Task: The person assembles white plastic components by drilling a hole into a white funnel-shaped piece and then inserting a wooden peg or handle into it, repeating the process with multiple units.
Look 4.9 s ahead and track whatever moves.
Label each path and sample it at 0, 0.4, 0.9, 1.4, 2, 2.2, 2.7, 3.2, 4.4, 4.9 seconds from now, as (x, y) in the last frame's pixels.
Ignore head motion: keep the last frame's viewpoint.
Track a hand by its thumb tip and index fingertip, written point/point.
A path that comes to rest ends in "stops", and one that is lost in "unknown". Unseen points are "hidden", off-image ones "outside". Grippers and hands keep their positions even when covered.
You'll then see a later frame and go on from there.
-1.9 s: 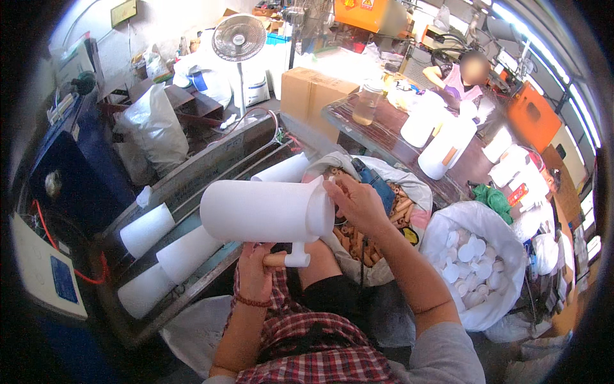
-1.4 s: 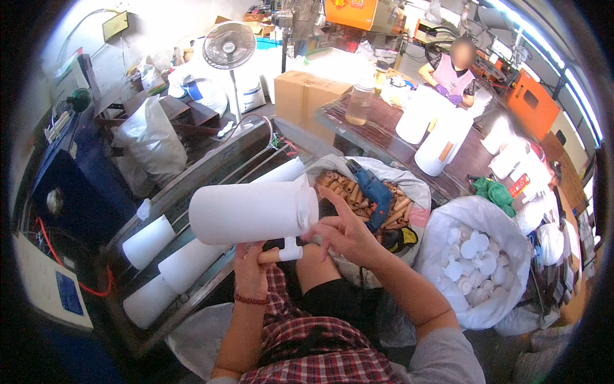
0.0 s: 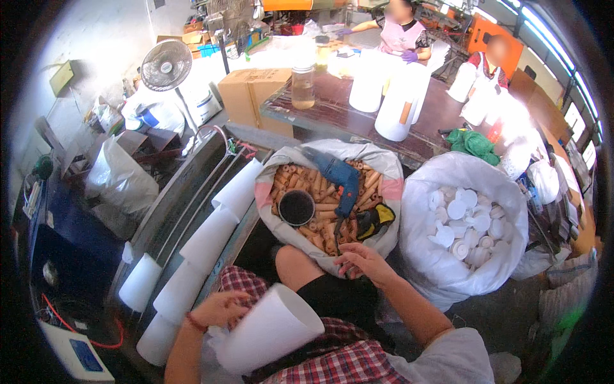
white plastic jug with wooden handle: (269, 329) (278, 315) stops
blue electric drill: (339, 176) (339, 176) (340, 176) (337, 174) (345, 171) (373, 171) (314, 253) (308, 260) stops
left hand: (243, 307)/(245, 296) (275, 285)/(274, 277) (280, 251)/(280, 241) (299, 212)/(299, 209) (297, 204)/(293, 202) (291, 199)/(290, 194) (217, 254)/(218, 250) (214, 268)/(215, 265) (215, 274)/(214, 273) (215, 280)/(199, 271)
right hand: (347, 254)/(340, 249) (357, 201)/(357, 194) (362, 190)/(362, 191) (347, 191)/(346, 193) (354, 178)/(347, 181) (384, 191)/(372, 192) (340, 262)/(331, 259) (334, 265)/(325, 270) (324, 270)/(315, 272) (329, 268)/(320, 271)

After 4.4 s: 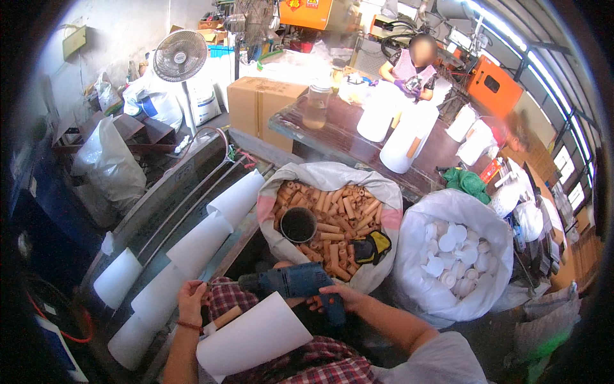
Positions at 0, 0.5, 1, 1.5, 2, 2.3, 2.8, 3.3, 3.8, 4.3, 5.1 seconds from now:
white plastic jug with wooden handle: (253, 338) (253, 338) (259, 349) (229, 360) (230, 356) (232, 358) (243, 350) (253, 354) (272, 360) (278, 331) (259, 292)
blue electric drill: (299, 281) (302, 281) (308, 279) (313, 280) (309, 283) (307, 285) (312, 281) (322, 283) (350, 189) (338, 190) (338, 192)
left hand: (203, 284)/(201, 282) (204, 290)/(185, 278) (219, 326)/(219, 326) (193, 322)/(197, 324) (198, 318)/(201, 318) (206, 318)/(207, 318) (219, 313)/(216, 311) (232, 331)/(223, 321) (258, 356)/(234, 360) (254, 335)/(239, 325) (135, 316)/(141, 299)
right hand: (320, 290)/(308, 291) (325, 289)/(313, 291) (337, 283)/(325, 289) (344, 283)/(332, 291) (340, 286)/(327, 291) (339, 290)/(325, 290) (346, 292)/(329, 285) (359, 291)/(345, 287) (360, 205)/(350, 208) (345, 207)/(342, 210) (259, 267)/(271, 264)

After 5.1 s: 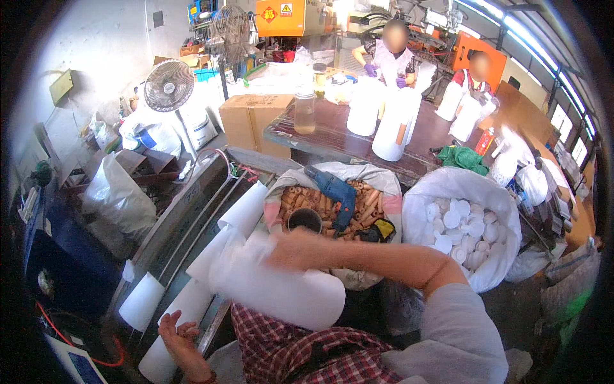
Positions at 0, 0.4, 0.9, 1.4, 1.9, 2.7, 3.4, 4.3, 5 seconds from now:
white plastic jug with wooden handle: (275, 286) (398, 144) (404, 127) (401, 127) stops
white plastic jug: hidden hidden hidden hidden hidden hidden hidden outside (192, 310)
left hand: (164, 325)/(169, 311) (154, 326)/(166, 321) (160, 375)/(155, 382) outside unknown
right hand: (273, 263)/(284, 260) (412, 128)/(413, 139) (409, 125)/(413, 127) (370, 160)/(365, 152) (304, 256)/(295, 250) (307, 296)/(301, 291) outside outside (238, 309)/(227, 284)

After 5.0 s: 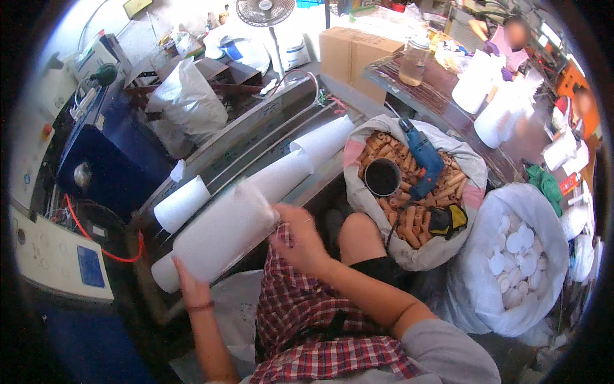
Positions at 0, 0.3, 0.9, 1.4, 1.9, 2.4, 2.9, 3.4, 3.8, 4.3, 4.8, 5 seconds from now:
white plastic jug: (224, 231) (243, 132) (269, 129) stops
white plastic jug: (181, 204) (181, 204) (181, 204) (157, 224) (154, 202) (225, 133) (265, 140) (259, 159) (249, 203) (295, 288) (303, 279) (301, 278)
black and yellow glove: (447, 220) (447, 220) (447, 220) (447, 220) (447, 220) (455, 200) (245, 143) (242, 170) (320, 156) (440, 214) (444, 215) (446, 215)
left hand: (176, 257)/(189, 243) (222, 153)/(215, 149) (233, 161)/(233, 166) (173, 217)/(166, 213) (136, 182)/(126, 184) (202, 139)/(206, 146) (233, 154)/(240, 149) (219, 180)/(226, 178) (182, 227)/(195, 214) (242, 284)/(239, 274) (252, 277)/(234, 260) (252, 270)/(240, 261)
right hand: (276, 244)/(274, 215) (294, 239)/(291, 226) (290, 238)/(288, 229) (291, 237)/(288, 231) (414, 221)/(417, 210) (468, 214)/(469, 205) (259, 150)/(254, 126) (245, 166)/(234, 143) (329, 166)/(321, 146) (443, 217)/(445, 205) (400, 157)/(399, 157) (402, 152)/(404, 152)

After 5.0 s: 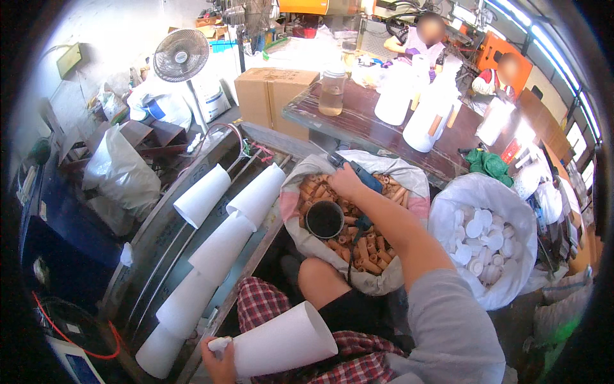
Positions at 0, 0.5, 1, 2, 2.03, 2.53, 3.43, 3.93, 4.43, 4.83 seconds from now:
white plastic jug: (278, 342) (284, 341) (286, 349) (296, 349) (296, 349) (297, 346) (300, 353) (295, 340) (239, 269) (214, 244)
wooden handle: hidden (262, 310) (254, 330) hidden hidden hidden hidden (255, 331) (236, 308) (224, 290)
left hand: (229, 342)/(215, 337) (241, 336)/(227, 328) (255, 344)/(232, 333) (274, 358)/(234, 344) (273, 359)/(233, 344) (270, 358)/(233, 341) (281, 356)/(241, 340) (263, 341)/(248, 331) (202, 280)/(197, 272) (218, 282)/(220, 280)
right hand: (336, 185)/(338, 184) (281, 308)/(271, 292) (269, 334)/(259, 322) (253, 356)/(255, 342) (252, 356)/(253, 340) (255, 347)/(246, 334) (258, 358)/(260, 345) (385, 259)/(386, 245) (462, 235)/(477, 218) (460, 228)/(475, 217)

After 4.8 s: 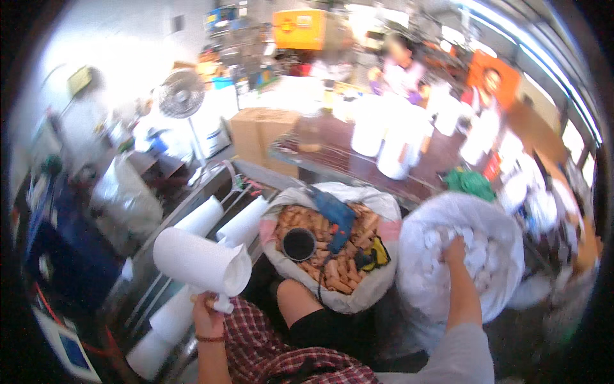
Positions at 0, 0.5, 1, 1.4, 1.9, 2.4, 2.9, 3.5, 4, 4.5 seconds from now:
white plastic jug: (201, 261) (185, 275) (195, 275) (196, 270) (197, 273) (191, 276) (191, 276) (197, 279) (202, 279) (203, 281)
wooden handle: (208, 301) (203, 313) (213, 313) (213, 306) (216, 311) (211, 316) (209, 313) (217, 313) stops
white plastic lid: hidden hidden hidden (447, 231) (228, 267) (238, 274) (232, 270) (237, 274) (242, 276) (242, 279)
left hand: (204, 294)/(205, 292) (191, 304)/(198, 301) (203, 304)/(206, 297) (203, 299)/(208, 291) (208, 304)/(213, 295) (208, 308)/(210, 304) (201, 306)/(206, 297) (208, 308)/(211, 302) (214, 308)/(218, 304) (214, 310)/(219, 302)
right hand: (442, 249)/(458, 237) (453, 248)/(462, 238) (442, 244)/(463, 234) (453, 228)/(455, 224) (235, 290)/(232, 246) (233, 267)/(248, 260) (249, 282)/(250, 272) (248, 298)/(238, 256) (254, 289)/(241, 253) (251, 297)/(236, 259)

